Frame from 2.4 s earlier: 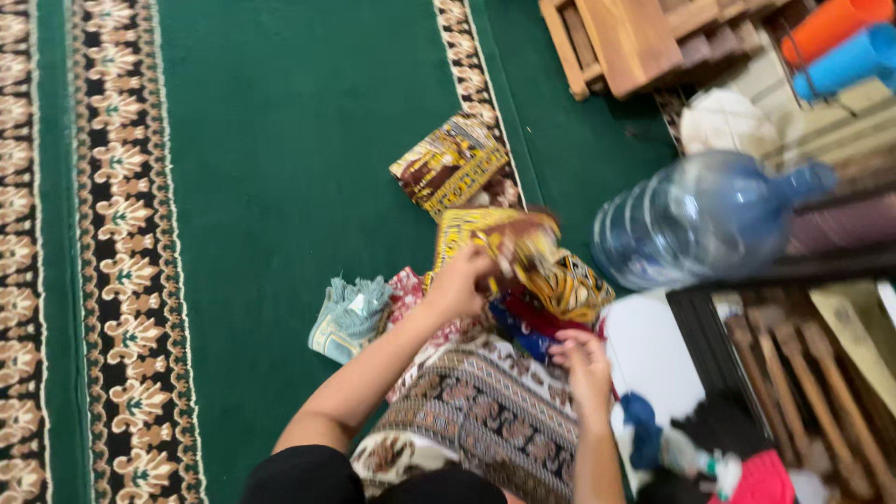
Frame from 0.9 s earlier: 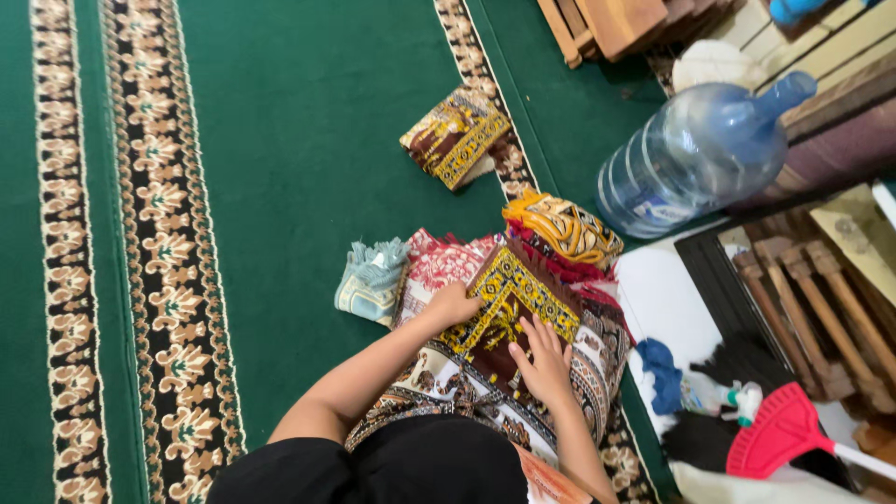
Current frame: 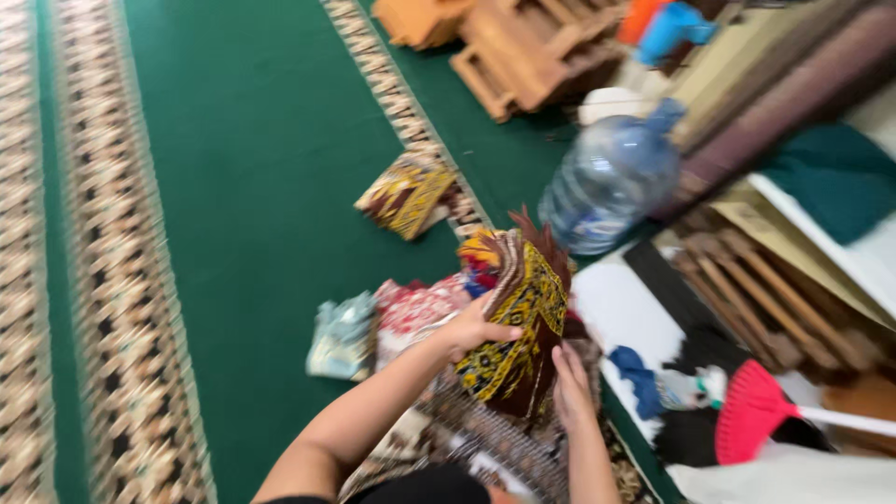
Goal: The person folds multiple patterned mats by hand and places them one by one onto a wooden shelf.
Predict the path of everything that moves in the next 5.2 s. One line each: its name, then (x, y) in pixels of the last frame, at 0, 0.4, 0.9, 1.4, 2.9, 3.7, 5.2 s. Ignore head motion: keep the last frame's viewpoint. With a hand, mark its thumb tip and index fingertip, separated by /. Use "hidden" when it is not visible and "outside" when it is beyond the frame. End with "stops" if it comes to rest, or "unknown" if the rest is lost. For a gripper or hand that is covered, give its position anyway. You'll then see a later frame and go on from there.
brown and yellow patterned mat: (518, 325) (613, 332) outside outside outside hidden hidden
brown and yellow patterned mat: (407, 193) (407, 193) (407, 193) (407, 193) (407, 193) (407, 193) (437, 199)
left hand: (519, 336)/(524, 291) (588, 329)/(600, 274) (887, 186)/outside outside outside (461, 271)/(463, 266) (436, 179)/(427, 177)
right hand: (556, 350)/(561, 341) (647, 366)/(651, 354) outside outside outside (583, 263)/(600, 229) (531, 291)/(525, 283)

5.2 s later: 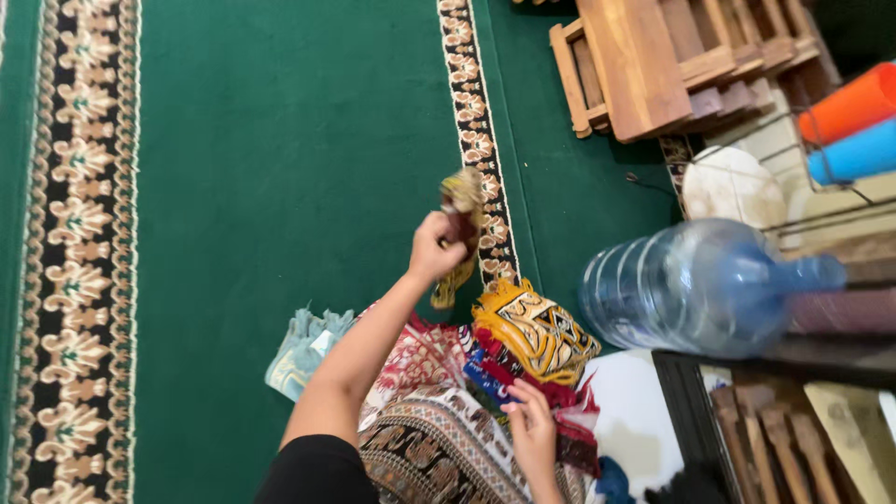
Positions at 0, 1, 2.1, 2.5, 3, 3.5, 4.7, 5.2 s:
brown and yellow patterned mat: (459, 235) (471, 386) (463, 398) (528, 442) (487, 427) (519, 418) (484, 381) (480, 377)
left hand: (459, 243)/(450, 238) (435, 430)/(408, 424) (447, 486)/(447, 453) (429, 437)/(414, 394) (435, 388)/(434, 361) (486, 359)/(504, 352) (452, 358)/(469, 372) (441, 384)/(443, 348)
right hand: (513, 405)/(511, 391) outside/(480, 455) (434, 482)/(474, 438) outside outside outside (425, 453)/(449, 418) (476, 457)/(496, 438)

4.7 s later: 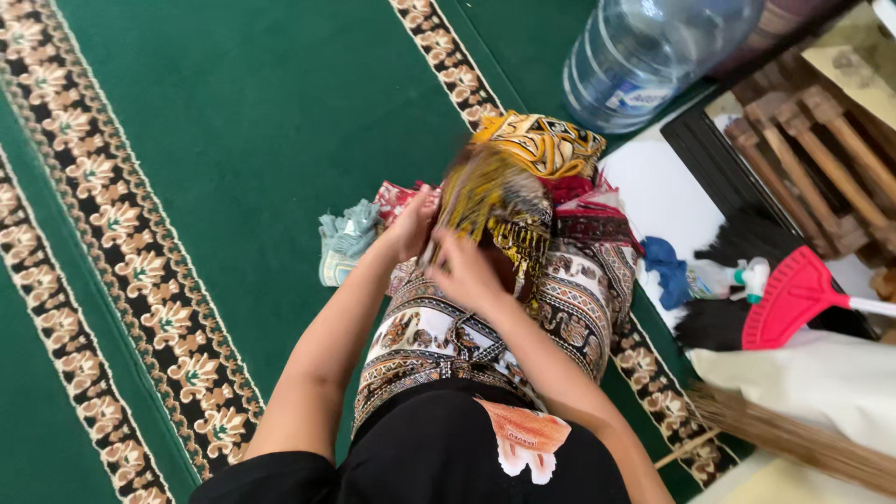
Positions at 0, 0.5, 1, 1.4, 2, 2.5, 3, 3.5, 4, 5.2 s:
brown and yellow patterned mat: (493, 224) (493, 234) (502, 218) (671, 116) outside hidden hidden hidden hidden hidden
left hand: (435, 190)/(460, 202) (453, 237)/(443, 211) (474, 207)/(472, 174) (610, 129)/(622, 54) outside unknown
right hand: (439, 261)/(446, 227) (500, 270)/(512, 250) (546, 244)/(543, 244) (684, 201)/(720, 184) outside unknown

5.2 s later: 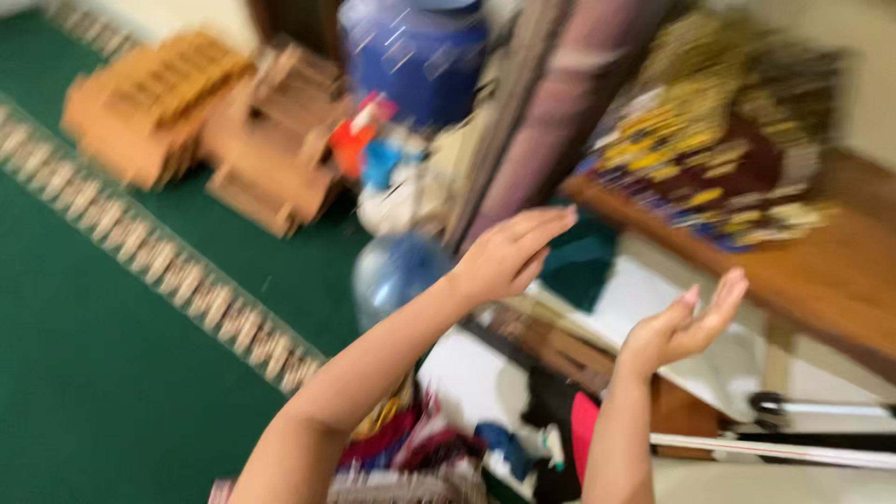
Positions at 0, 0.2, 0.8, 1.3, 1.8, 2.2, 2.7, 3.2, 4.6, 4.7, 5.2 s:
orange diamond-patterned mat: (385, 413) (385, 413) (385, 413) (385, 413) (385, 413) (341, 383) (324, 398) outside outside stops
left hand: (538, 253)/(567, 221) (386, 358)/(392, 342) outside outside/(280, 489) (331, 503)/(299, 446) outside/(297, 458) (328, 475)/(312, 466) outside outside outside outside/(411, 498)
right hand: (688, 286)/(737, 274) (545, 351)/(582, 329) (348, 494)/(339, 475) (393, 449)/(390, 433) (404, 408)/(401, 385) (408, 411)/(382, 386) (391, 413)/(386, 401) outside/(409, 496) outside outside outside/(514, 500)

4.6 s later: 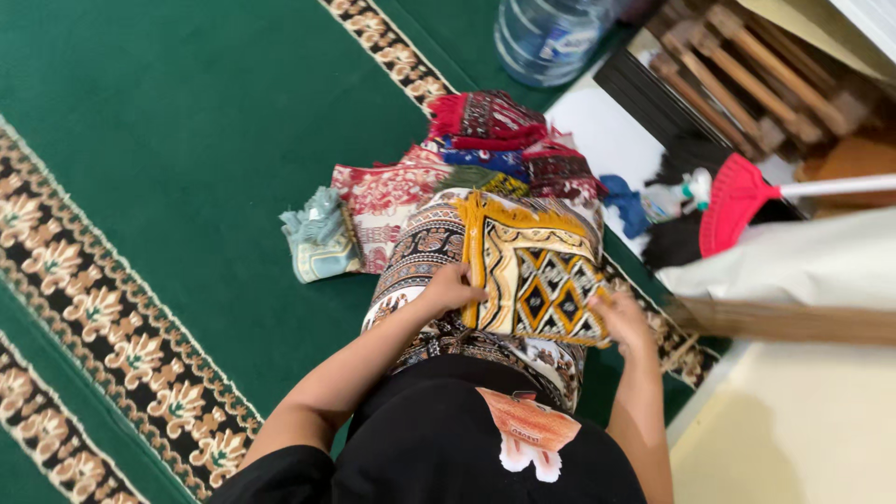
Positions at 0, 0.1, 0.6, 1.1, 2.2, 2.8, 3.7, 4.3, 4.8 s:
orange diamond-patterned mat: (535, 273) (537, 279) (551, 254) (820, 36) outside outside outside hidden hidden
left hand: (490, 292)/(482, 287) (491, 297)/(477, 277) (503, 246)/(526, 197) (720, 13)/outside outside outside outside outside (433, 148)/(433, 134)
right hand: (590, 298)/(595, 306) (594, 300)/(593, 306) (611, 259)/(609, 248) (812, 150)/(848, 125) outside outside outside outside (579, 147)/(583, 124)

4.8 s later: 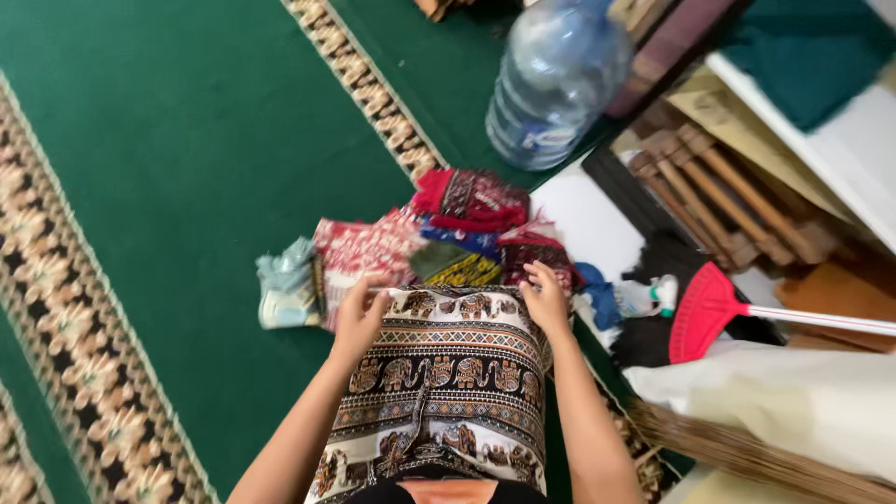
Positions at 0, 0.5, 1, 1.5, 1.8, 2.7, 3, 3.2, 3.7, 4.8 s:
red fringed patterned mat: (470, 199) (470, 199) (448, 174) (417, 150) (375, 239) (321, 316) (325, 325) (339, 331) (326, 339) (337, 352)
left hand: (386, 289)/(388, 276) (386, 281)/(388, 269) (398, 268)/(403, 262) (407, 267)/(413, 262) (333, 248)/(361, 255) (329, 327)/(325, 327) (334, 321)/(324, 323) (336, 312)/(325, 307) (315, 309)/(311, 290) (346, 306)/(333, 280)
right hand: (522, 279)/(527, 260) (492, 241)/(493, 228) (487, 235)/(492, 205) (478, 204)/(485, 196) (382, 302)/(393, 266) (406, 315)/(409, 295) (418, 312)/(424, 287) (436, 289)/(450, 268) (416, 271)/(420, 259) (443, 299)/(456, 279)

